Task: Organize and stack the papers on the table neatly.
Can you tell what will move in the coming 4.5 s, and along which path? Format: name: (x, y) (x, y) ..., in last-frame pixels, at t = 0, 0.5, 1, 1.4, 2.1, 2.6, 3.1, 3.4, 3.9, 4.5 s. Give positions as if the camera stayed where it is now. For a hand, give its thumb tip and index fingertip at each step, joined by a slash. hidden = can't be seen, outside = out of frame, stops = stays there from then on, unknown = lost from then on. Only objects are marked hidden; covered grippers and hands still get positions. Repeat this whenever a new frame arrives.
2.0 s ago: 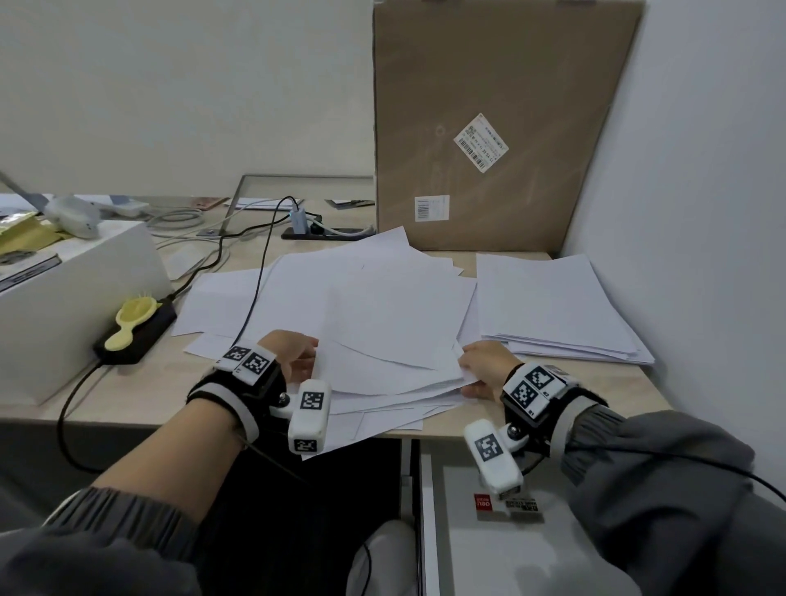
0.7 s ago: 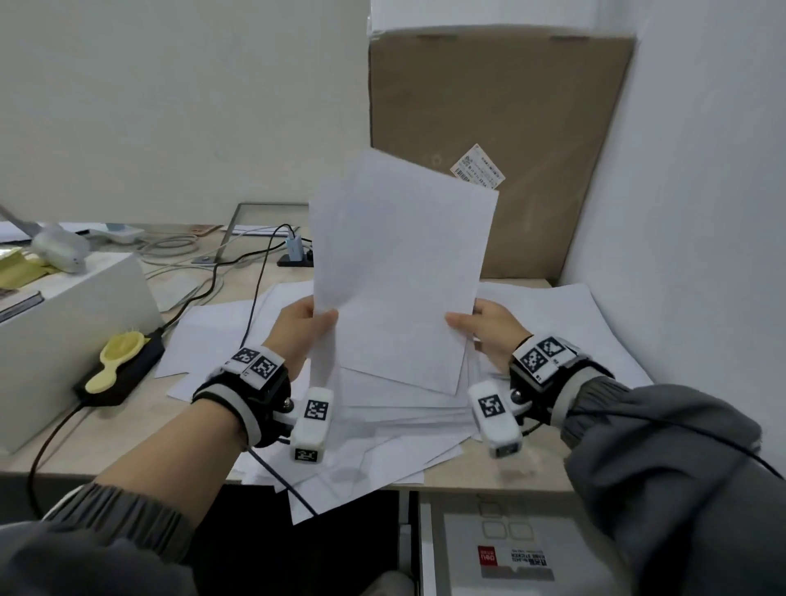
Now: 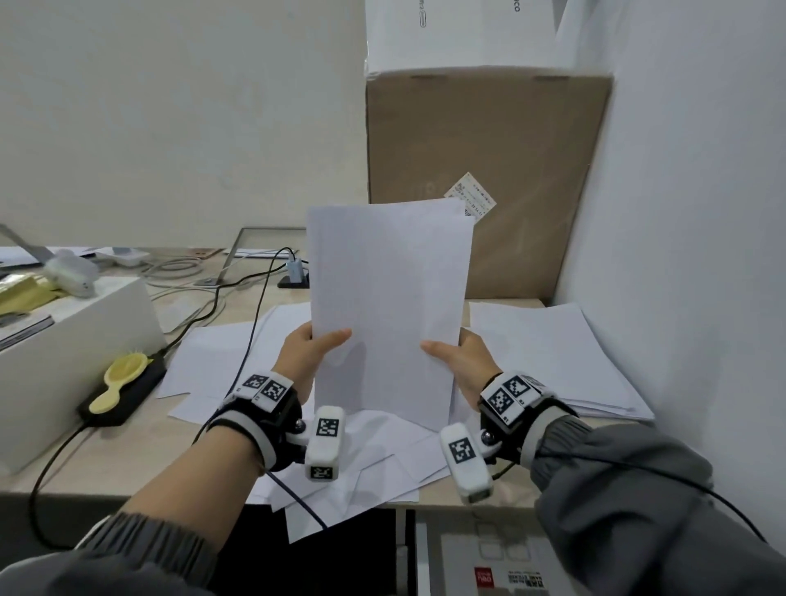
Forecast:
bunch of white paper sheets: (388, 310) (395, 316) (515, 314) (551, 360) (530, 355) stops
left hand: (352, 332)/(348, 323) (359, 358)/(358, 355) (377, 361)/(382, 360) (360, 383)/(369, 381) (299, 401)/(258, 386) (312, 378)/(307, 393) (304, 422)/(291, 418) (307, 417)/(293, 412) (308, 413)/(299, 411) (279, 373)/(299, 408)
right hand: (422, 345)/(423, 331) (424, 385)/(423, 371) (583, 373)/(571, 367) (605, 380)/(634, 377) (431, 435)/(451, 394) (433, 435)/(452, 389) (429, 428)/(448, 402) (398, 418)/(418, 383) (408, 395)/(421, 390) (425, 399)/(404, 404)

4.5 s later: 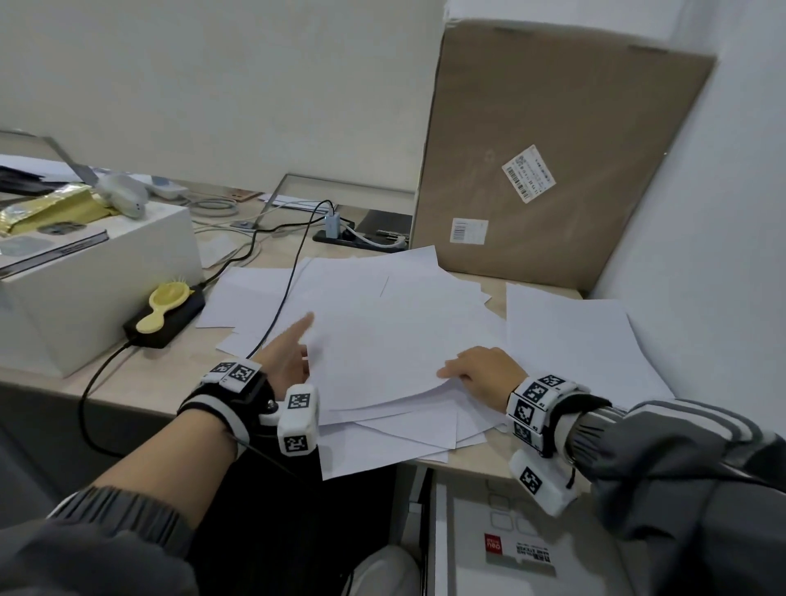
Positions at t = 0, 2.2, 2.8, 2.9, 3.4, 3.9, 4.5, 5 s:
bunch of white paper sheets: (393, 342) (346, 313) (415, 348) (414, 351) (419, 341) (432, 327) (429, 357) (413, 347)
left hand: (320, 321)/(335, 359) (309, 356)/(304, 358) (322, 341)/(333, 363) (321, 335)/(334, 364) (338, 354)/(335, 349) (336, 338)/(346, 339) (325, 328)/(332, 336) (343, 338)/(336, 337)
right hand: (461, 369)/(438, 371) (522, 318)/(512, 329) (488, 351)/(466, 345) (492, 377)/(460, 367) (499, 371)/(496, 354) (515, 355)/(515, 350) (533, 339)/(532, 329) (503, 313)/(505, 307)

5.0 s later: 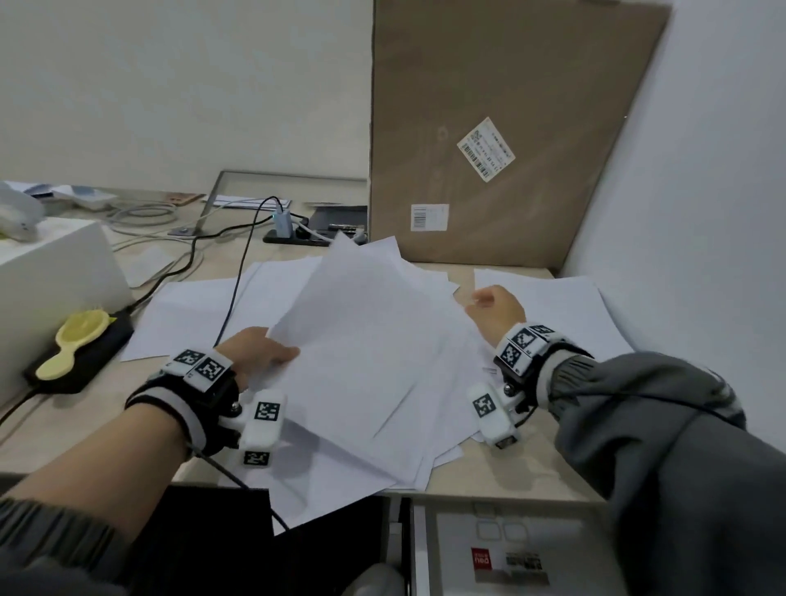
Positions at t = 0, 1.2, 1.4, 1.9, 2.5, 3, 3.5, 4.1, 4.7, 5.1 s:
bunch of white paper sheets: (375, 356) (417, 255) (409, 269) (396, 281) (400, 273) (550, 320) (555, 333) stops
bunch of white paper sheets: hidden hidden hidden hidden hidden hidden (378, 345) (350, 353) stops
left hand: (296, 354)/(289, 352) (365, 277)/(359, 259) (364, 286)/(355, 265) (363, 303)/(352, 290) (373, 307)/(362, 298) (345, 355)/(358, 352) (285, 349)/(300, 343) (347, 384)/(317, 363) (301, 367)/(267, 353) (312, 391)/(296, 376)
right hand: (471, 307)/(473, 299) (467, 257)/(468, 255) (471, 249)/(463, 254) (448, 266)/(447, 277) (472, 340)/(460, 330) (602, 356)/(605, 354) (473, 359)/(479, 333) (444, 401)/(458, 352) stops

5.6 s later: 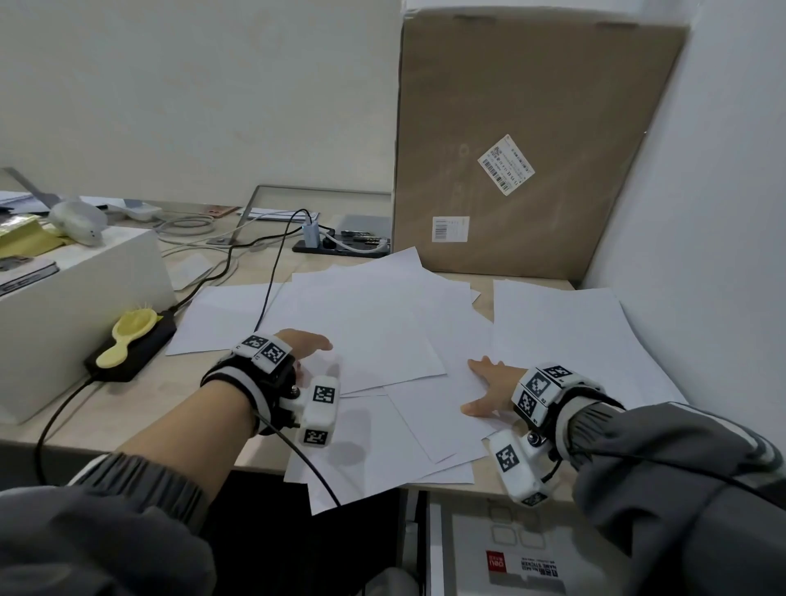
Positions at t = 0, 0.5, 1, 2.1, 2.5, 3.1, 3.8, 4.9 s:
bunch of white paper sheets: (381, 347) (386, 340) (381, 343) (373, 329) (372, 339) (372, 275) (326, 185) (299, 241)
left hand: (332, 351)/(310, 357) (333, 333)/(323, 339) (324, 361)/(317, 358) (310, 345)/(332, 367) (343, 368)/(340, 382) (295, 299)/(290, 299) (227, 233)/(224, 238) (251, 274)/(256, 283)
right hand: (462, 405)/(475, 358) (461, 408)/(472, 357) (456, 406)/(467, 370) (368, 388)/(384, 405) (389, 394)/(391, 392) (464, 392)/(476, 397) (448, 365)/(464, 351) (411, 349)/(433, 338)

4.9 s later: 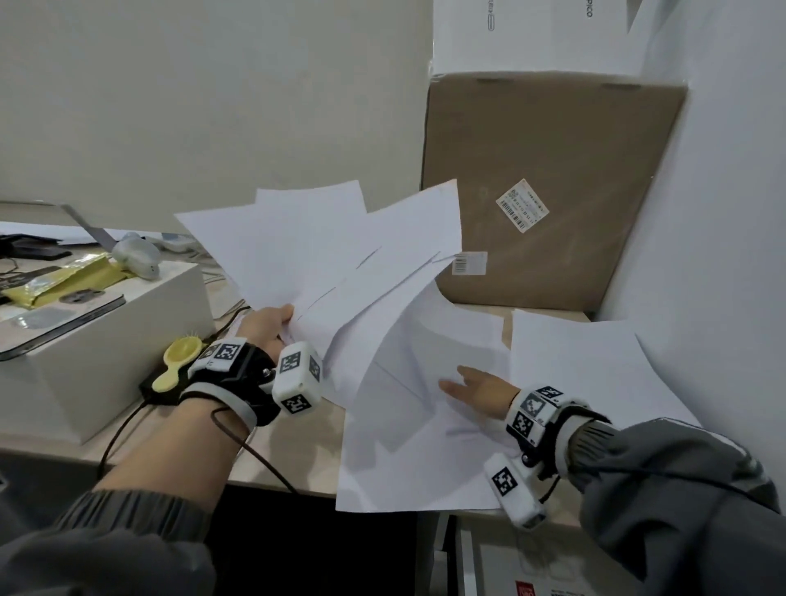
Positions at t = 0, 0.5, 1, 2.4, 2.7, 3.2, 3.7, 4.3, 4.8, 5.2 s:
bunch of white paper sheets: (338, 276) (402, 338) (404, 391) (419, 223) (419, 294) (419, 315) (413, 317) (440, 320) (571, 367) (587, 365)
left hand: (296, 307)/(298, 314) (342, 355)/(347, 348) (359, 408)/(360, 405) (373, 275)/(376, 260) (382, 289)/(377, 279) (394, 290)/(390, 275) (390, 308)/(387, 295) (411, 339)/(406, 332) (366, 393)/(373, 389) (376, 395)/(359, 379)
right hand: (441, 378)/(459, 368) (513, 350)/(515, 360) (579, 331)/(568, 325) (479, 238)/(478, 227) (461, 273)/(460, 269) (467, 252)/(473, 249) (456, 295)/(457, 281) (523, 370)/(515, 370) (641, 417)/(641, 423) (523, 398)/(533, 368)

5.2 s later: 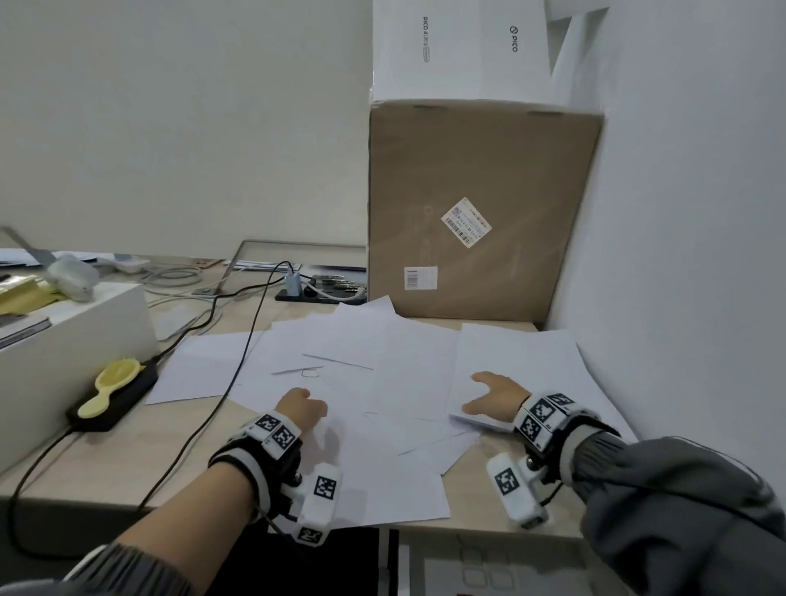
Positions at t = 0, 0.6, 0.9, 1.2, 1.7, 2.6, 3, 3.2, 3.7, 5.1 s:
bunch of white paper sheets: (399, 369) (412, 368) (420, 363) (417, 362) (366, 356) (350, 383) (364, 405) (370, 401) (348, 398) (368, 384)
left hand: (320, 411)/(305, 395) (374, 375)/(358, 374) (384, 375)/(377, 384) (399, 384)/(391, 395) (325, 383)/(314, 388) (312, 412)/(311, 409) (298, 391)/(310, 406) (316, 389)/(321, 418) (308, 425)/(309, 418) (306, 387)/(299, 408)
right hand: (463, 408)/(475, 377) (466, 428)/(483, 386) (462, 429)/(481, 388) (462, 430)/(480, 387) (465, 427)/(482, 387) (415, 406)/(429, 411) (446, 405)/(454, 408) (451, 404)/(457, 405) (432, 387)/(439, 394) (480, 380)/(475, 382)

